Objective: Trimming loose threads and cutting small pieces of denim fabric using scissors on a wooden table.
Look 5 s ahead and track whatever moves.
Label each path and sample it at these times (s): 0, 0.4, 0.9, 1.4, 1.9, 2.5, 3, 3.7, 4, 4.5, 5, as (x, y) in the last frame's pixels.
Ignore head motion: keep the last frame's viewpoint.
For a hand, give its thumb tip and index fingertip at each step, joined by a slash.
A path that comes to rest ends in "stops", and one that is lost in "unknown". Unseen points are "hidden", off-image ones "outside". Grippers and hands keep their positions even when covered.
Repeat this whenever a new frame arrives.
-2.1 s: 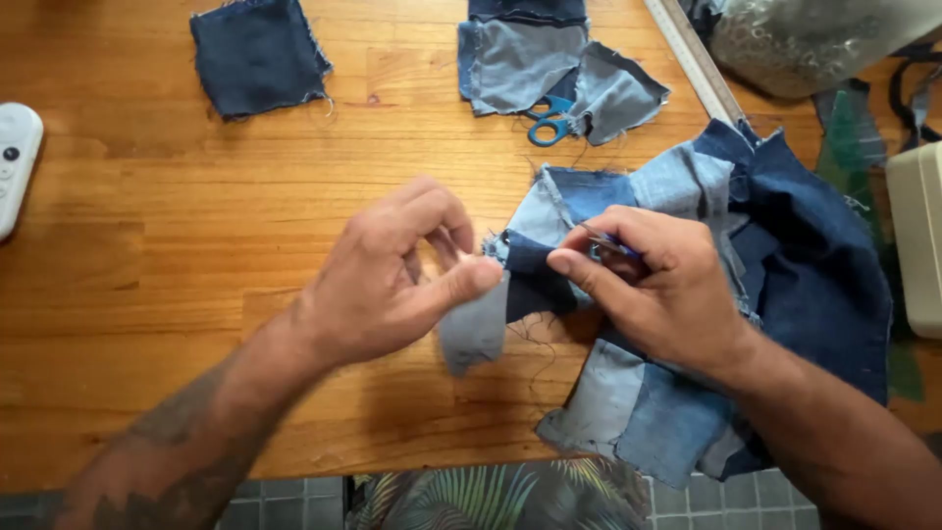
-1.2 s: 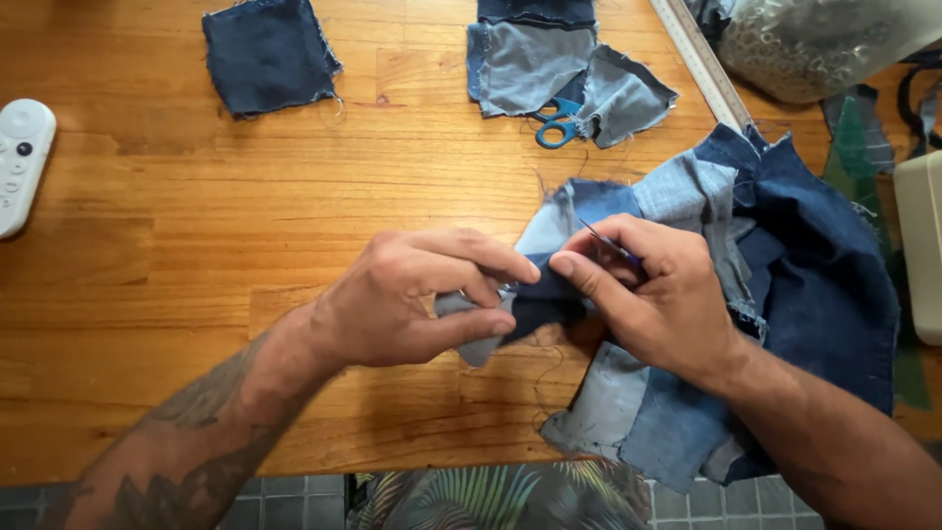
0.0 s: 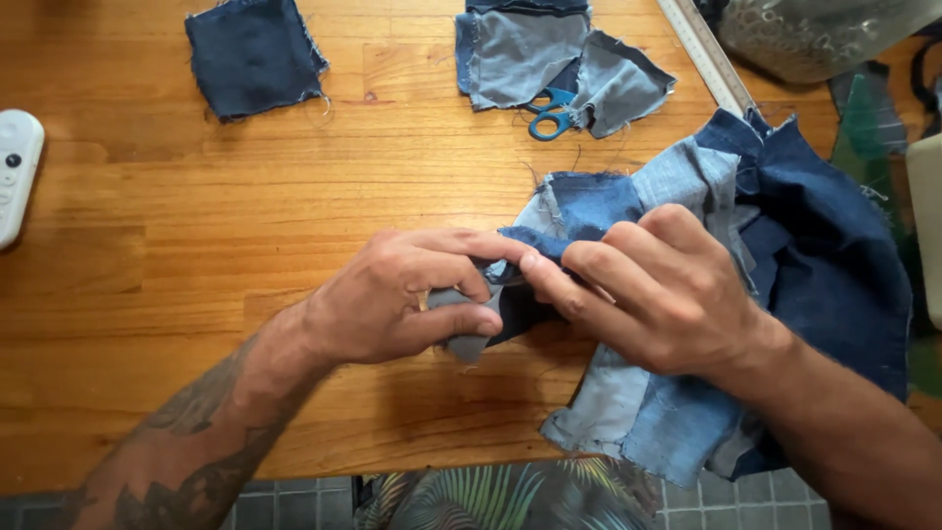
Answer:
left hand: (500, 324)/(476, 313) (495, 330)/(468, 324) (496, 334)/(469, 331) (495, 337)/(465, 334) (488, 353)/(475, 351) (488, 356)/(472, 359) (490, 362)/(469, 360) (482, 369)/(459, 367) (473, 362)/(462, 372) (466, 369)/(457, 373) (463, 367)/(443, 368)
right hand: (548, 268)/(520, 250) (551, 275)/(536, 252) (563, 281)/(538, 263) (563, 284)/(535, 260) (562, 282)/(538, 261) (566, 287)/(537, 265) (560, 283)/(538, 265) (553, 293)/(535, 272) (559, 288)/(536, 272) (560, 289)/(538, 273) (559, 296)/(536, 276)

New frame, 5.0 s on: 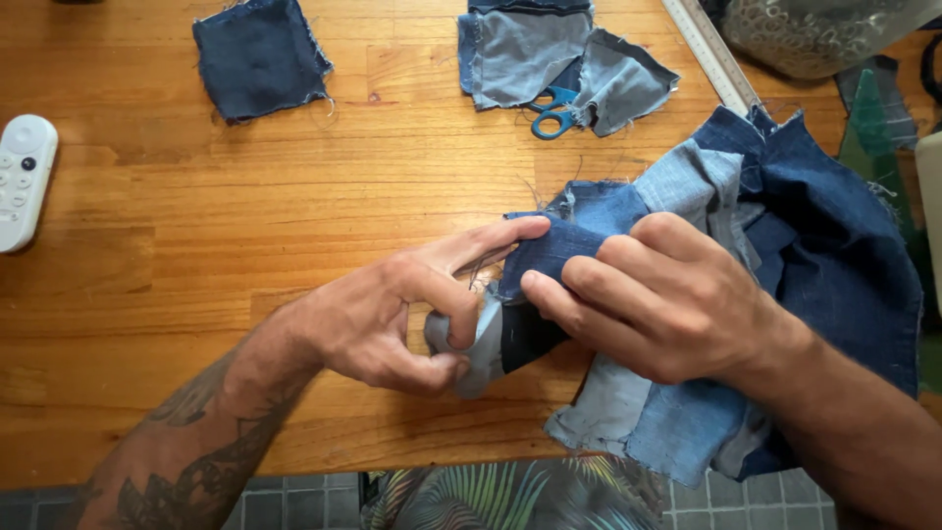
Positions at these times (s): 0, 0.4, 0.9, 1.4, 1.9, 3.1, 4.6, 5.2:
large patchwork denim fabric: (739, 287) (735, 287) (740, 287) (747, 291) (747, 291) (738, 292) (707, 285) (709, 286)
purple-handled thread snips: hidden hidden (588, 297) (602, 284) (611, 254) (597, 222) (555, 266) (556, 261)
left hand: (463, 365)/(444, 365) (463, 368)/(443, 368) (461, 368)/(457, 376) (477, 303)/(484, 299) (508, 331)/(494, 339) (499, 301)/(453, 298) (507, 272)/(481, 289) (511, 271)/(485, 285)
right hand: (558, 294)/(535, 274) (555, 296)/(529, 273) (540, 358)/(540, 243) (544, 290)/(536, 278) (562, 257)/(559, 261) (601, 243)/(566, 190) (538, 269)/(563, 275) (534, 265)/(564, 271)

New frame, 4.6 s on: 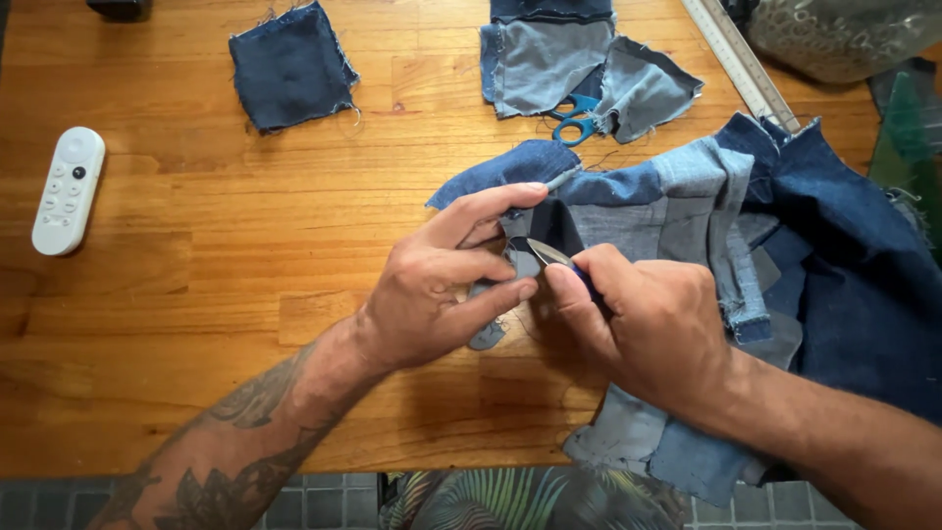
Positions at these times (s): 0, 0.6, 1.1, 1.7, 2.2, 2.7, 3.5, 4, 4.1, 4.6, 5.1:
large patchwork denim fabric: (732, 294) (734, 296) (734, 294) (744, 300) (746, 297) (740, 295) (735, 295) (732, 296) (730, 297) (725, 299) (702, 299)
purple-handled thread snips: (575, 274) (576, 268) (576, 270) (600, 247) (590, 264) (570, 291) (572, 309) (568, 283) (567, 284) (572, 284) (564, 268)
left hand: (529, 280)/(502, 296) (533, 279)/(507, 292) (534, 279)/(511, 290) (521, 298)/(495, 325) (532, 256)/(490, 244) (506, 233)/(493, 234) (524, 277)/(520, 208) (520, 270)/(521, 213) (520, 265)/(520, 213) (526, 277)/(529, 219) (526, 309)/(548, 235)
right hand: (559, 277)/(584, 283) (555, 273)/(585, 279) (553, 271)/(585, 286) (562, 251)/(563, 262) (549, 271)/(553, 267) (537, 303)/(550, 293) (540, 332)/(551, 303) (547, 290)/(576, 287) (546, 290)/(575, 292) (549, 288)/(575, 293) (569, 273)/(595, 321)

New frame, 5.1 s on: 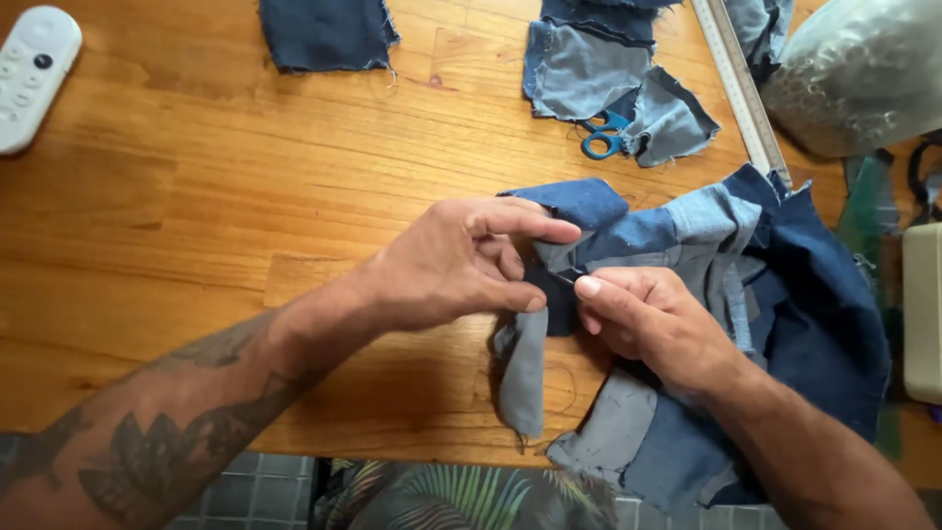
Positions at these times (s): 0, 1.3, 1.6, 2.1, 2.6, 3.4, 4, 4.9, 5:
large patchwork denim fabric: (721, 324) (716, 323) (719, 322) (719, 322) (721, 324) (734, 330) (722, 327) (698, 315) (699, 319)
purple-handled thread snips: (577, 275) (569, 281) (574, 283) (570, 285) (574, 286) (603, 271) (641, 271) (542, 200) (544, 200)
left hand: (543, 309)/(575, 240) (527, 311)/(572, 242) (527, 320)/(579, 242) (529, 326)/(584, 251) (527, 324)/(580, 244) (544, 294)/(566, 238) (523, 288)/(558, 227) (513, 287)/(547, 228) (510, 289)/(546, 225)
right hand: (582, 281)/(598, 332) (575, 288)/(600, 337) (582, 289)/(599, 336) (573, 290)/(594, 340) (581, 291)/(596, 341) (604, 290)/(585, 233) (608, 292)/(601, 269) (533, 224)/(517, 218) (532, 224)/(515, 218)

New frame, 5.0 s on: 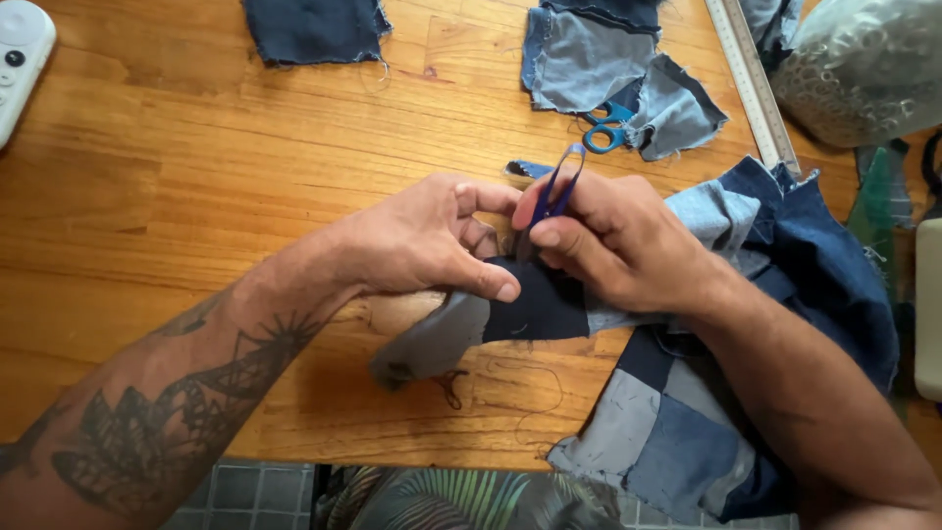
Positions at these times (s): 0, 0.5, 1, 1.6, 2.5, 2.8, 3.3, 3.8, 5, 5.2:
purple-handled thread snips: (549, 203) (550, 203) (558, 201) (555, 202) (564, 205) (559, 208) (561, 208) (558, 208) (665, 186) (615, 196)
left hand: (514, 295)/(551, 226) (516, 297)/(553, 230) (515, 303)/(559, 228) (509, 311)/(558, 214) (507, 318)/(562, 201) (505, 321)/(561, 204) (503, 319)/(560, 199) (502, 320)/(564, 206) (516, 325)/(553, 141) (524, 335)/(559, 122)
right hand: (537, 229)/(519, 222) (537, 230)/(525, 222) (547, 228)/(531, 224) (542, 226)/(533, 231) (551, 234)/(536, 234) (548, 235)/(536, 236) (547, 235)/(535, 234) (543, 235)/(535, 237) (598, 191)/(634, 183) (531, 220)/(595, 200)

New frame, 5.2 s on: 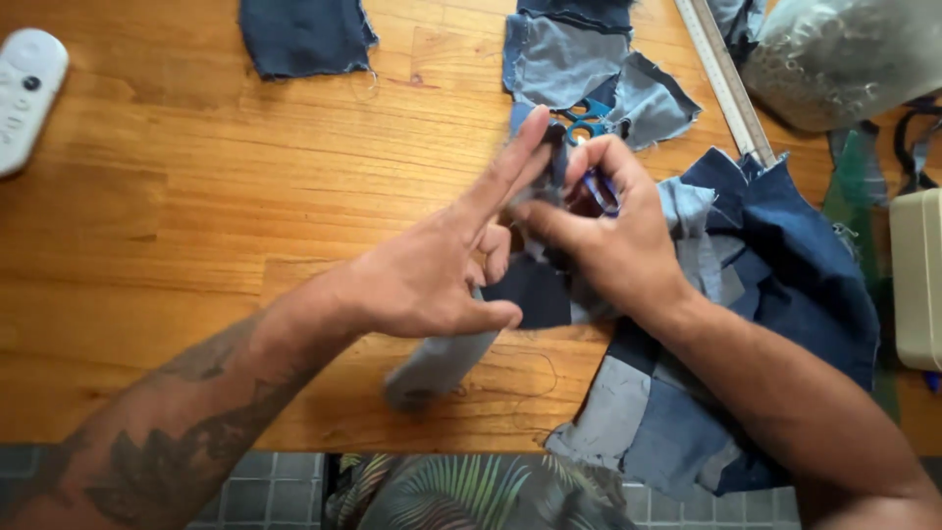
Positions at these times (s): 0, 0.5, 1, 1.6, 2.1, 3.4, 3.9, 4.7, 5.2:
large patchwork denim fabric: (699, 302) (744, 314) (747, 314) (734, 290) (734, 271) (713, 278) (707, 277) (699, 285) (696, 285)
purple-handled thread snips: (593, 183) (719, 170) (656, 136) (638, 209) (595, 229) (616, 225) (623, 229) (638, 224) (616, 237)
left hand: (515, 316)/(535, 115) (572, 252)/(509, 274) (587, 291)/(562, 299) (558, 258)/(515, 268) (553, 251)/(505, 263) (548, 257)/(506, 264) (547, 265)/(495, 265) (545, 276)/(500, 274) (546, 279)/(502, 277)
right hand: (516, 209)/(575, 188) (642, 175)/(692, 146) (626, 182)/(623, 127) (640, 246)/(638, 169) (598, 245)/(591, 209) (617, 238)/(573, 217) (618, 245)/(578, 222) (629, 252)/(590, 216) (621, 239)/(571, 227)

